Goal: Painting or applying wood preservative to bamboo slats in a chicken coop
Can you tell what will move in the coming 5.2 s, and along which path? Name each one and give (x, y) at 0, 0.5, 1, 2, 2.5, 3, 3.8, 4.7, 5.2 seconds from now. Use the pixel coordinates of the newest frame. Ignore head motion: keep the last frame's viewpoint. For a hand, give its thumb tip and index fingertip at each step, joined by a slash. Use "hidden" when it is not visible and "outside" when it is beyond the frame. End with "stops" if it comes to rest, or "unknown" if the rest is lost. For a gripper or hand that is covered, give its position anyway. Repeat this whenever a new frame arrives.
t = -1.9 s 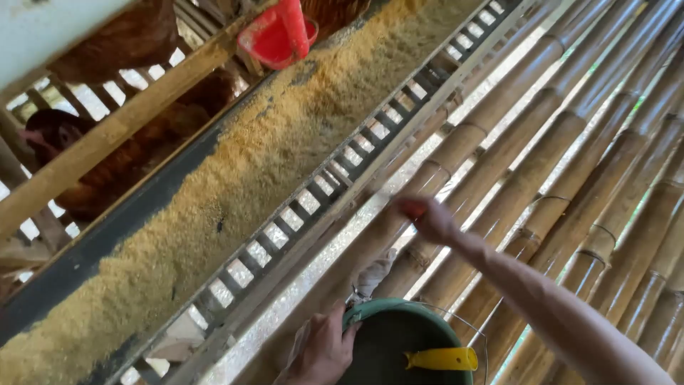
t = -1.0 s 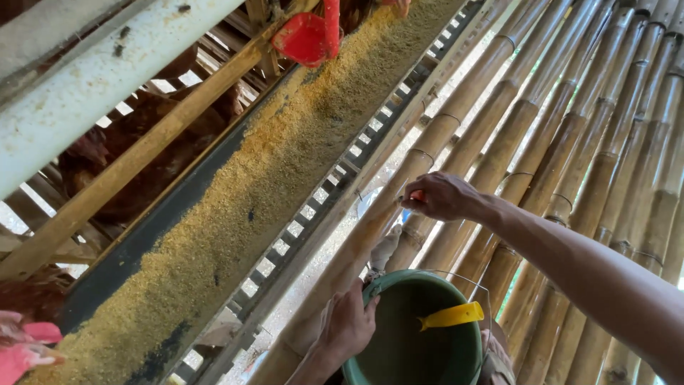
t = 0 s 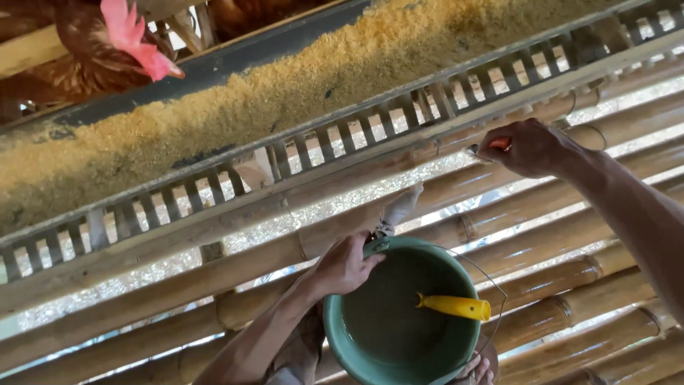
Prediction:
green plastic bucket: (402, 311) (409, 313) (407, 310) (408, 295) (404, 296) (399, 298) (403, 303) stops
paintbrush with orange handle: (489, 147) (404, 183) (452, 175) (474, 211) (473, 210) (544, 288) (483, 291) (476, 337) (478, 355)
left hand: (384, 261)/(372, 258) (387, 252)/(373, 256) (390, 254)/(377, 251) (406, 243)/(403, 236) (404, 240)/(402, 235) (403, 239)/(397, 230) (408, 248)/(400, 234) (408, 240)/(407, 230) (406, 241)/(402, 229)
right hand: (482, 155)/(482, 156) (412, 191)/(408, 186) (451, 188)/(445, 181) (481, 215)/(471, 209) (473, 208)/(463, 209) (541, 289)/(532, 296) (471, 295)/(477, 301) (482, 339)/(477, 336) (519, 356)/(493, 358)

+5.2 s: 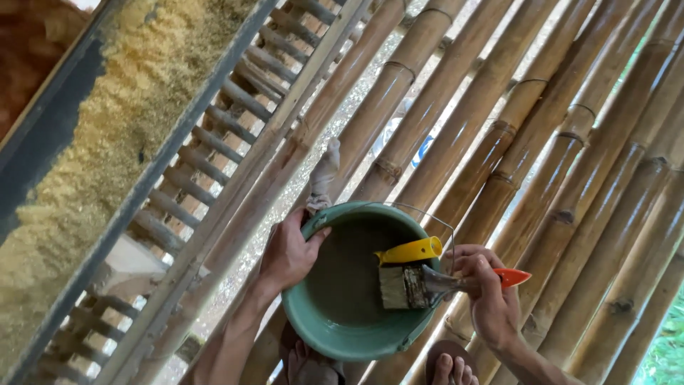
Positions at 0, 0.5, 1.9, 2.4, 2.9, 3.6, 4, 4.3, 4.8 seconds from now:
green plastic bucket: (360, 281) (364, 280) (322, 377) (320, 375) (317, 379) outside (316, 378) (319, 368) (323, 348)
paintbrush with orange handle: (449, 283) (438, 284) (389, 360) outside outside outside (353, 343) (372, 215) (380, 154)
left hand: (329, 229)/(321, 219) (331, 229)/(319, 217) (282, 328)/(278, 321) (277, 333)/(266, 334) (275, 334)/(257, 314) (279, 328)/(268, 325) (287, 321)/(275, 322) (291, 319)/(278, 319) (292, 316)/(280, 313)
right hand: (480, 260)/(462, 277) (468, 258)/(456, 278) (392, 341)/(396, 353) outside outside outside (369, 356)/(354, 348) (379, 219)/(370, 213) (378, 152)/(374, 149)

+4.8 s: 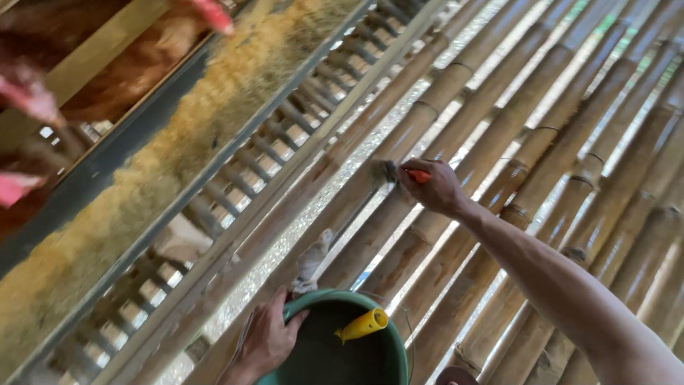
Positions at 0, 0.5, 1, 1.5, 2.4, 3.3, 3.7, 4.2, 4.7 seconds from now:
paintbrush with orange handle: (402, 173) (331, 238) (280, 247) (339, 175) (325, 182) (338, 193) (343, 241) (381, 223) (439, 198)
left hand: (308, 312)/(297, 309) (308, 311)/(296, 306) (297, 341)/(290, 322) (291, 338)/(281, 332) (289, 336)/(278, 328) (292, 336)/(284, 332) (293, 334)/(284, 329) (311, 315)/(304, 312) (322, 307)/(311, 308)
right hand: (400, 171)/(397, 170) (327, 247)/(320, 246) (288, 247)/(278, 246) (336, 181)/(335, 178) (325, 192)/(329, 194) (344, 204)/(332, 200) (354, 245)/(344, 244) (384, 234)/(373, 230) (444, 205)/(436, 200)

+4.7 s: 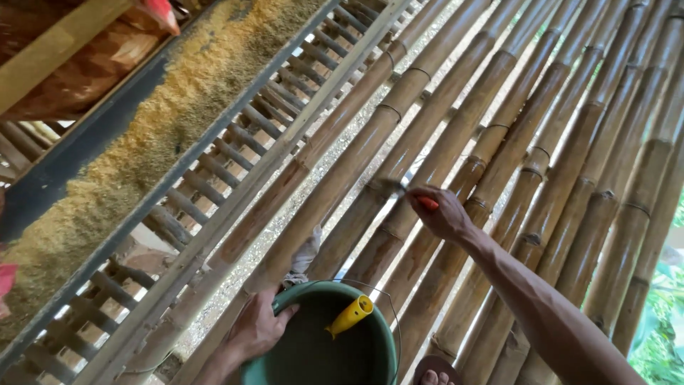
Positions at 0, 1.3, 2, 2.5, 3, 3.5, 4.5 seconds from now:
green plastic bucket: (321, 340) (337, 342) (325, 368) outside outside outside outside
paintbrush with orange handle: (406, 194) (361, 222) (414, 305) (430, 350) outside outside outside
left hand: (299, 309)/(287, 311) (303, 312)/(296, 297) (303, 309)/(296, 306) (310, 328)/(304, 326) (335, 363)/(330, 359) (335, 353)/(324, 348) (332, 352)/(318, 326)
right hand: (411, 200)/(403, 196) (358, 225)/(353, 226) (398, 325)/(398, 316) (413, 369)/(415, 352) outside outside outside

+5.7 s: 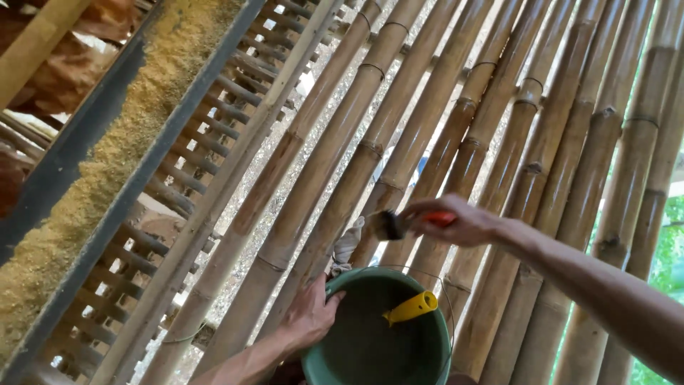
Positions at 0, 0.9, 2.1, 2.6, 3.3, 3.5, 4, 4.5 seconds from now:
green plastic bucket: (376, 334) (377, 330) (376, 330) (377, 329) (374, 323) (378, 319) (374, 323) (363, 330)
paintbrush with orange handle: (408, 222) (365, 210) (417, 195) (415, 212) (453, 179) (462, 165) (423, 252) (441, 210)
left hand: (342, 292)/(334, 293) (344, 291)/(333, 286) (345, 293)/(330, 280) (344, 293)/(332, 291) (354, 286)/(346, 281) (357, 283)/(353, 276) (353, 288)/(351, 289) (350, 290)/(349, 284)
right hand: (417, 227)/(400, 225) (357, 213)/(355, 219) (427, 212)/(412, 202) (426, 217)/(413, 210) (452, 181)/(448, 188) (464, 176)/(452, 171) (425, 256)/(415, 255) (445, 220)/(435, 219)

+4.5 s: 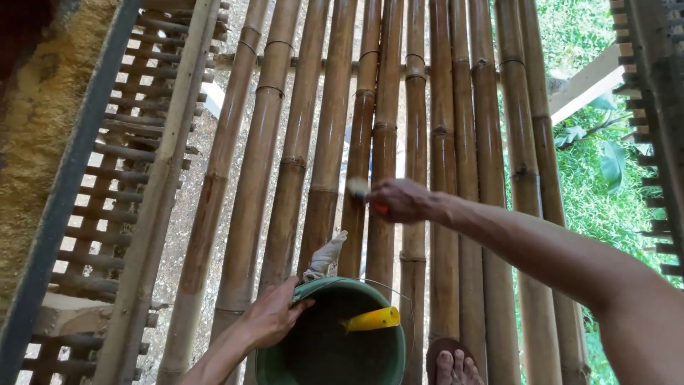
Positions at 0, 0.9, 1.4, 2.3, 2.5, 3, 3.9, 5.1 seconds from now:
green plastic bucket: (331, 337) (330, 335) (331, 348) (330, 349) (329, 350) (332, 334) (337, 313) (334, 326)
paintbrush with orange handle: (368, 198) (361, 196) (373, 268) (365, 309) (380, 279) (385, 215) (418, 198) (401, 196)
left hand: (307, 305)/(305, 299) (312, 301)/(307, 296) (312, 299)/(306, 301) (310, 299)/(306, 293) (308, 299)/(308, 291) (319, 296)/(315, 287) (342, 264)/(341, 258) (337, 291)/(341, 286)
right hand: (373, 206)/(366, 208) (368, 207)/(363, 211) (375, 272)/(373, 280) (371, 325)/(356, 314) (391, 287)/(379, 287) (391, 221)/(379, 222) (420, 199)/(413, 201) (403, 193)/(399, 200)

